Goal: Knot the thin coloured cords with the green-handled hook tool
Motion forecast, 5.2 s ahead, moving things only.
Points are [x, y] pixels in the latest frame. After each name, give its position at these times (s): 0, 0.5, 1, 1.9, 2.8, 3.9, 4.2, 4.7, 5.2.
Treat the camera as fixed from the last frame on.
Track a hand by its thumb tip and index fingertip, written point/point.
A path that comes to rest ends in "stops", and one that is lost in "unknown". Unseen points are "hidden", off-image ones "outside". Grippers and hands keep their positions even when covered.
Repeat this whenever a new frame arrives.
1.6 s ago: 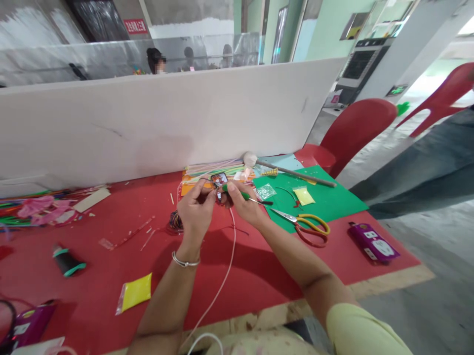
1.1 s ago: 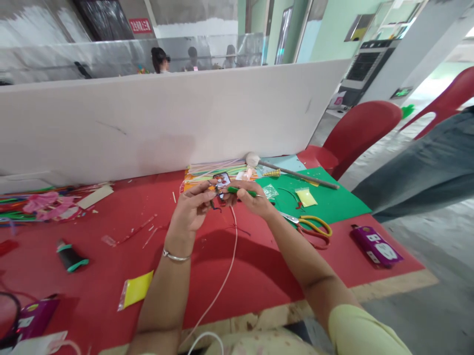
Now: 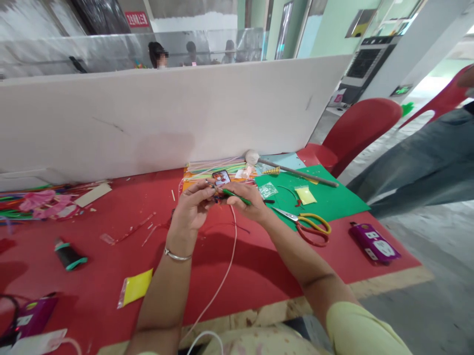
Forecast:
green-handled hook tool: [236, 196] [243, 193] [241, 192] [235, 191] [246, 192] [246, 194] [244, 195] [242, 194] [230, 195]
thin dark and orange cords: [218, 196] [218, 198] [226, 206] [215, 199] [222, 199] [222, 197] [219, 197] [219, 195] [209, 196]
left hand: [216, 191]/[211, 184] [212, 195]/[211, 189] [220, 201]/[219, 194] [216, 193]/[212, 191] [223, 193]/[221, 182] [222, 190]/[212, 168] [220, 190]/[211, 169] [220, 190]/[210, 168] [212, 188]/[204, 170]
right hand: [228, 203]/[218, 195] [234, 198]/[222, 196] [239, 185]/[227, 199] [224, 206]/[221, 192] [230, 183]/[230, 204] [230, 189]/[233, 204] [227, 195]/[229, 204] [227, 190]/[227, 203] [223, 202]/[230, 207]

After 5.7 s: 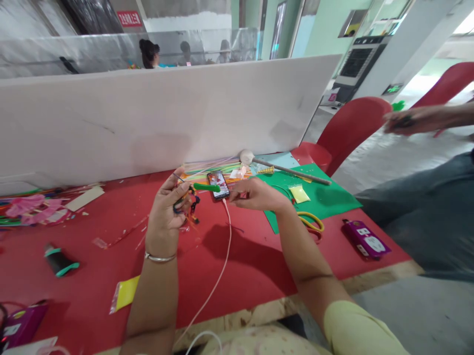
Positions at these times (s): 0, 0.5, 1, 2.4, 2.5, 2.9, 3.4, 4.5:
green-handled hook tool: [207, 187] [223, 196] [229, 201] [223, 194] [219, 190] [211, 187] [227, 194] [236, 193]
thin dark and orange cords: [192, 204] [205, 201] [209, 201] [197, 199] [195, 199] [190, 197] [204, 198] [211, 197]
left hand: [192, 186]/[185, 170] [205, 189]/[198, 173] [213, 193]/[208, 175] [203, 189]/[198, 174] [202, 186]/[197, 174] [195, 185]/[190, 173] [209, 188]/[201, 174] [213, 189]/[204, 171]
right hand: [232, 203]/[229, 205] [217, 205]/[214, 192] [215, 209]/[223, 199] [231, 199]/[232, 199] [234, 191]/[234, 188] [238, 193]/[237, 191] [230, 197]/[226, 181] [218, 186]/[219, 203]

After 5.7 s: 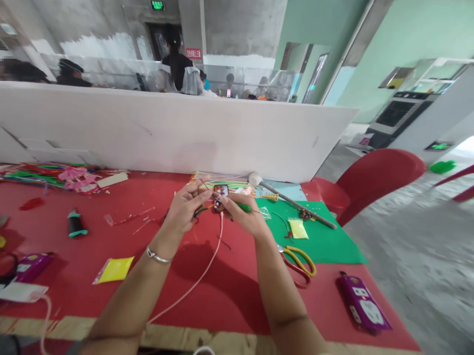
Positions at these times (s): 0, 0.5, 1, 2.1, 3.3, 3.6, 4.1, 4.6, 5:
green-handled hook tool: [239, 205] [258, 221] [248, 222] [227, 197] stops
thin dark and orange cords: [213, 205] [231, 221] [216, 226] [204, 195] stops
left hand: [214, 192]/[210, 177] [229, 198]/[217, 177] [182, 184]/[193, 164] [204, 184]/[194, 165] [202, 184]/[196, 166] stops
right hand: [223, 198]/[220, 212] [238, 213]/[232, 228] [223, 213]/[221, 230] [211, 186]/[211, 202] [217, 184]/[210, 197] [217, 186]/[211, 198] [214, 187]/[209, 198] [212, 187]/[208, 199] [215, 185]/[208, 197]

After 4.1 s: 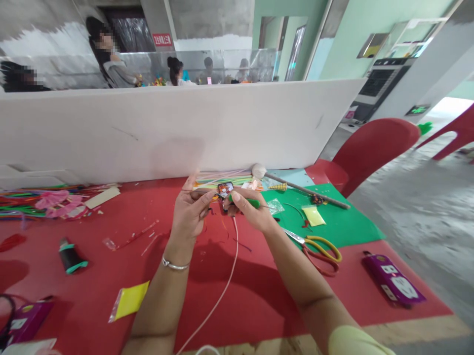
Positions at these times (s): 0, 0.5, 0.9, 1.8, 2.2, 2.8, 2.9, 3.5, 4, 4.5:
left hand: [216, 192]/[197, 168] [212, 192]/[198, 169] [212, 193]/[198, 170] [220, 199]/[198, 170] [218, 200]/[198, 171] [217, 201]/[202, 172] [217, 201]/[202, 172] [217, 201]/[203, 173] stops

